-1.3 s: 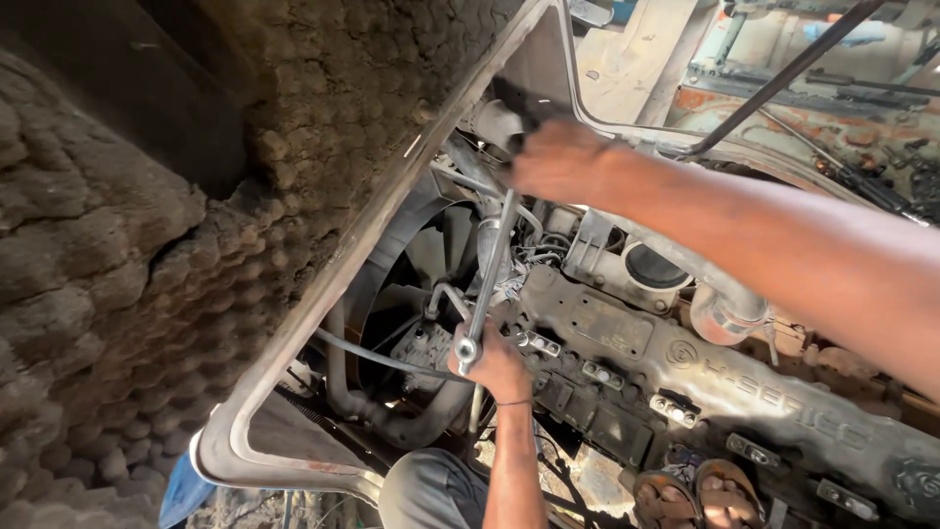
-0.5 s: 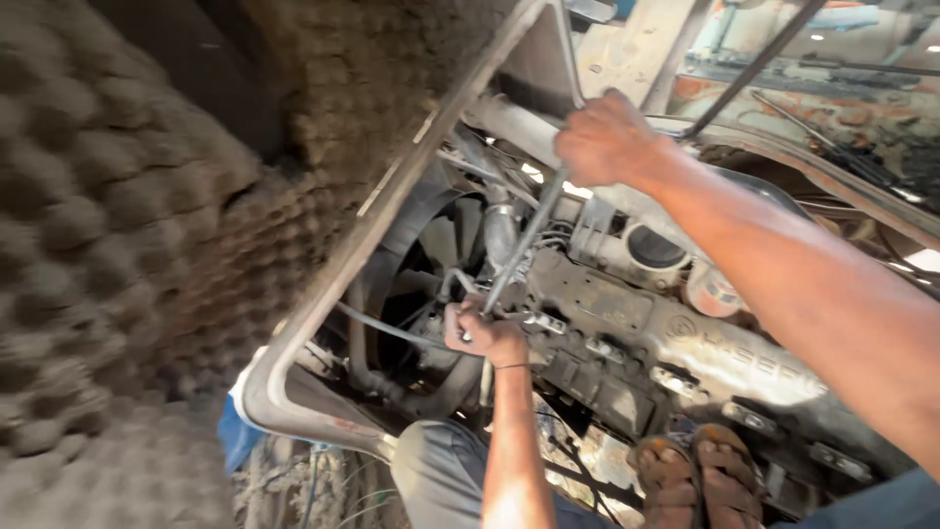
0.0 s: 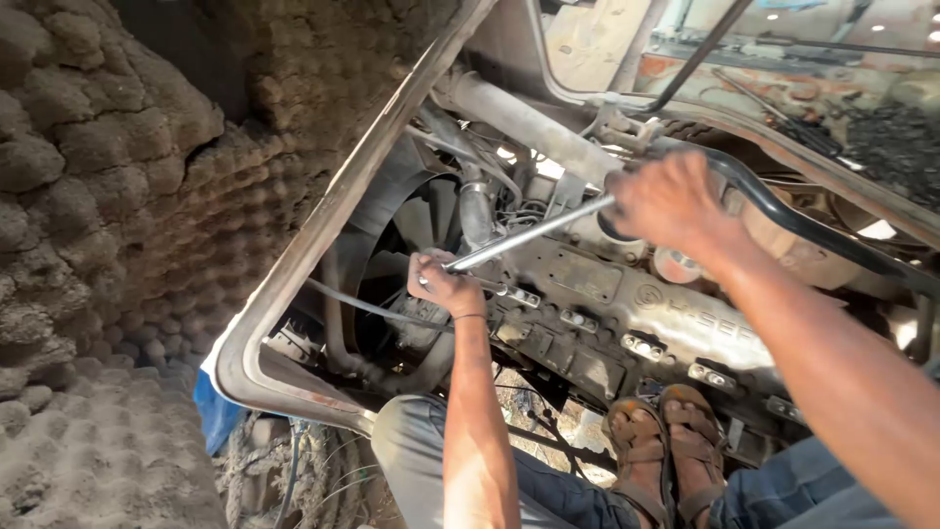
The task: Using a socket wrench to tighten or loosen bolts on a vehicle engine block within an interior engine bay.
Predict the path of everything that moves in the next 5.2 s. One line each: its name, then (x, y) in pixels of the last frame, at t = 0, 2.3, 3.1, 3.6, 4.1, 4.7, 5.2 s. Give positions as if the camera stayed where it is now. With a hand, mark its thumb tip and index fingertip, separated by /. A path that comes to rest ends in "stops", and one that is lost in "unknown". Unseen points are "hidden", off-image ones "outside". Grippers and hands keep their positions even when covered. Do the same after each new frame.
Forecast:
long steel socket wrench: (546, 228) (458, 386) (482, 359) (514, 206) (459, 184) (454, 195) (443, 192)
left hand: (421, 255)/(443, 269) (472, 254)/(460, 275) (465, 244)/(450, 243) (430, 267)/(426, 266) (417, 271)/(433, 276) (442, 266)/(456, 277) (432, 273)/(450, 265)
right hand: (625, 205)/(644, 201) (448, 486)/(466, 498) (483, 446)/(494, 459) (584, 160)/(554, 151) (497, 122)/(474, 117) (466, 123)/(461, 118) (441, 136)/(445, 124)

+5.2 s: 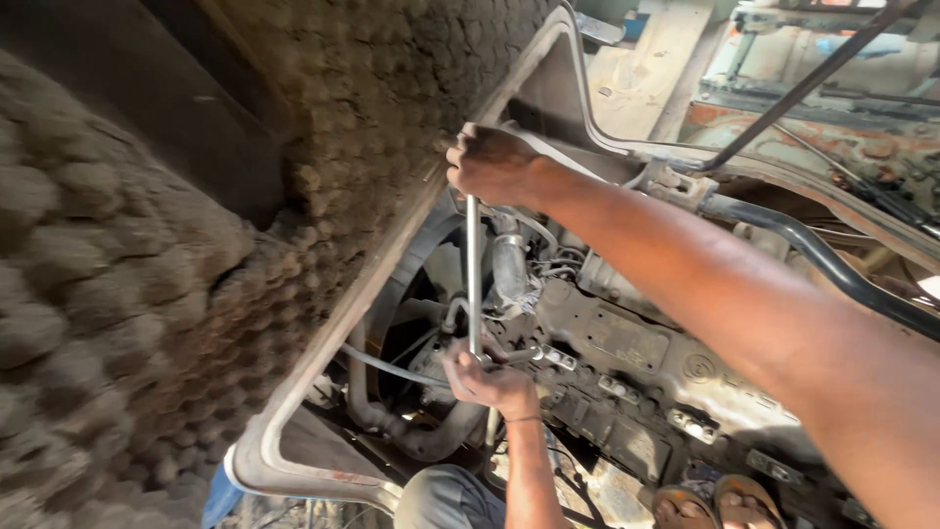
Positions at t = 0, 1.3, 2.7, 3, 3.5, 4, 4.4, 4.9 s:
long steel socket wrench: (473, 262) (526, 247) (586, 312) (587, 330) (568, 298) (557, 309) (522, 314) (567, 280)
left hand: (457, 357)/(477, 344) (491, 326)/(485, 337) (500, 328)/(489, 322) (500, 338)/(489, 324) (509, 398)/(496, 387) (547, 414)/(526, 416) (543, 402)/(533, 421) (544, 352)/(527, 353)
right hand: (474, 198)/(479, 185) (558, 220)/(564, 202) (685, 316)/(689, 312) (668, 346)/(671, 340) (629, 268)/(641, 257) (600, 248)/(602, 246) (536, 240)/(528, 230) (616, 222)/(623, 201)

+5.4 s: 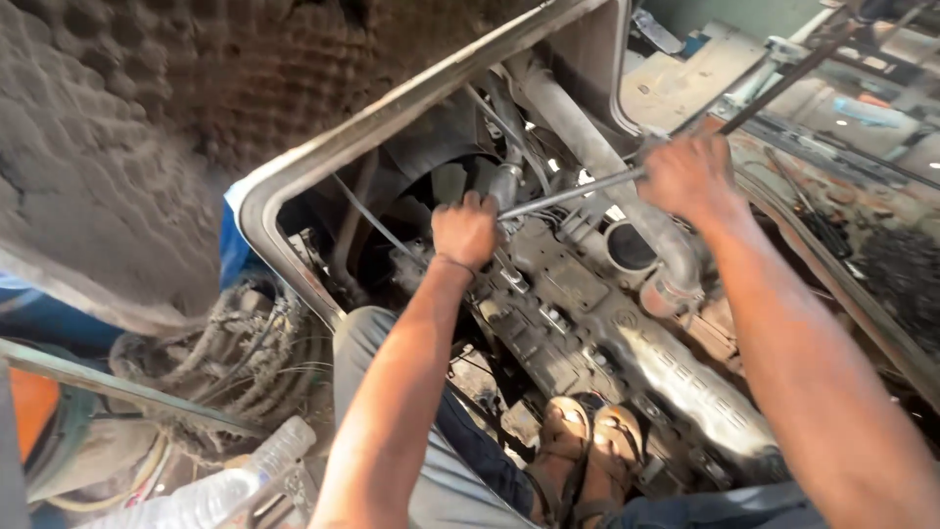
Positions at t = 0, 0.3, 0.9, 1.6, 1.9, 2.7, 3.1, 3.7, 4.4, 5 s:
long steel socket wrench: (580, 191) (593, 226) (588, 246) (580, 222) (572, 211) (573, 190) (606, 237) (604, 250) (590, 225) (651, 261)
left hand: (499, 235)/(487, 211) (498, 229)/(491, 208) (489, 251)/(486, 234) (503, 311)/(483, 295) (512, 299)/(496, 296) (489, 219)/(484, 207) (518, 248)/(518, 225) (507, 268)/(506, 253) (523, 305)/(514, 297) (558, 270)/(557, 264)
right hand: (650, 185)/(657, 175) (657, 240)/(674, 238) (648, 274)/(669, 267) (639, 196)/(629, 173) (635, 174)/(632, 161) (653, 195)/(664, 188) (673, 249)/(679, 238) (674, 263)/(682, 251) (656, 198)/(658, 183) (717, 262)/(740, 259)

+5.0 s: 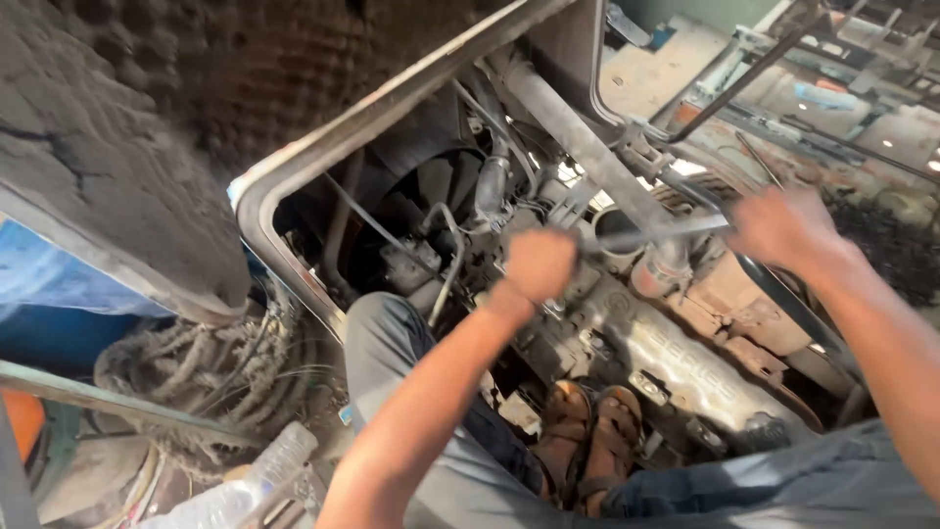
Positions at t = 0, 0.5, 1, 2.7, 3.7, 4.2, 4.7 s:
long steel socket wrench: (656, 234) (665, 258) (666, 293) hidden hidden hidden hidden
left hand: (564, 251)/(562, 244) (574, 270)/(565, 252) (562, 278)/(563, 253) unknown
right hand: (722, 230)/(744, 225) (739, 278)/(749, 262) (730, 339)/(752, 336) outside unknown

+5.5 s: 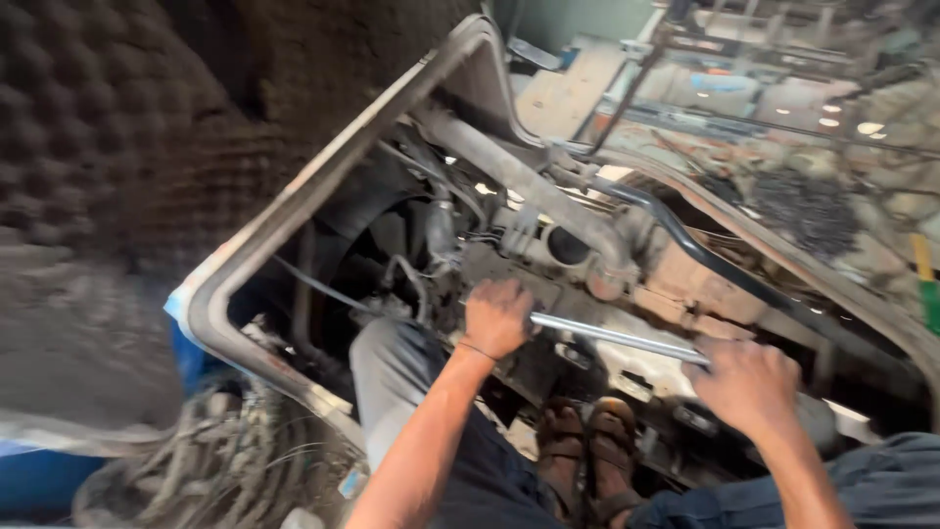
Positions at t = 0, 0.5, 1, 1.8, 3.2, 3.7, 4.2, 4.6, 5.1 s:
long steel socket wrench: (620, 339) (632, 332) (615, 267) (647, 254) (667, 370) (660, 294) (662, 269) (646, 280) (655, 271)
left hand: (540, 311)/(527, 301) (527, 314)/(524, 302) (532, 345)/(524, 330) (572, 304)/(569, 303) (571, 347)/(570, 326) (559, 358)/(549, 339) (590, 349)/(575, 332) (589, 351)/(575, 342) (598, 353)/(579, 344)
right hand: (686, 367)/(700, 346) (697, 348)/(713, 327) (686, 230)/(675, 213) (690, 234)/(716, 229) (738, 409)/(766, 392) (740, 279)/(746, 263) (733, 236)/(722, 218) (719, 234)/(709, 213) (720, 231)/(714, 206)

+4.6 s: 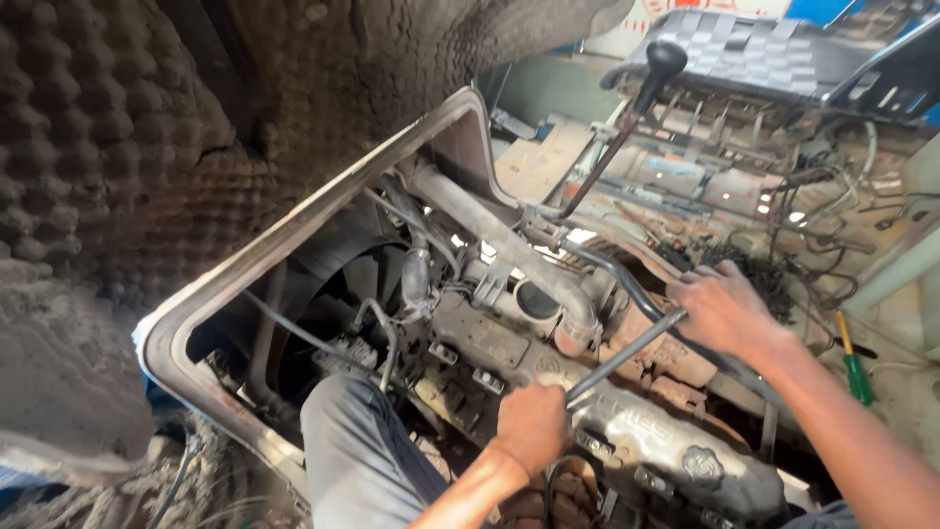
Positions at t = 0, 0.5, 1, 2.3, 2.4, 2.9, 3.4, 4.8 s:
long steel socket wrench: (626, 356) (634, 348) (649, 344) (663, 426) (668, 409) (662, 368) (678, 404) (656, 368)
left hand: (568, 420)/(555, 409) (577, 422)/(559, 411) (578, 382)/(576, 384) (565, 423)/(562, 409) (567, 435)/(562, 414) (572, 423)/(565, 406) (613, 477)/(605, 457) (604, 449)/(596, 431)
right hand: (692, 321)/(683, 301) (692, 318)/(688, 295) (684, 325)/(709, 317) (745, 447)/(758, 426) (747, 422)/(752, 399) (740, 351)/(736, 325) (732, 367)/(731, 349) (720, 316)/(730, 313)

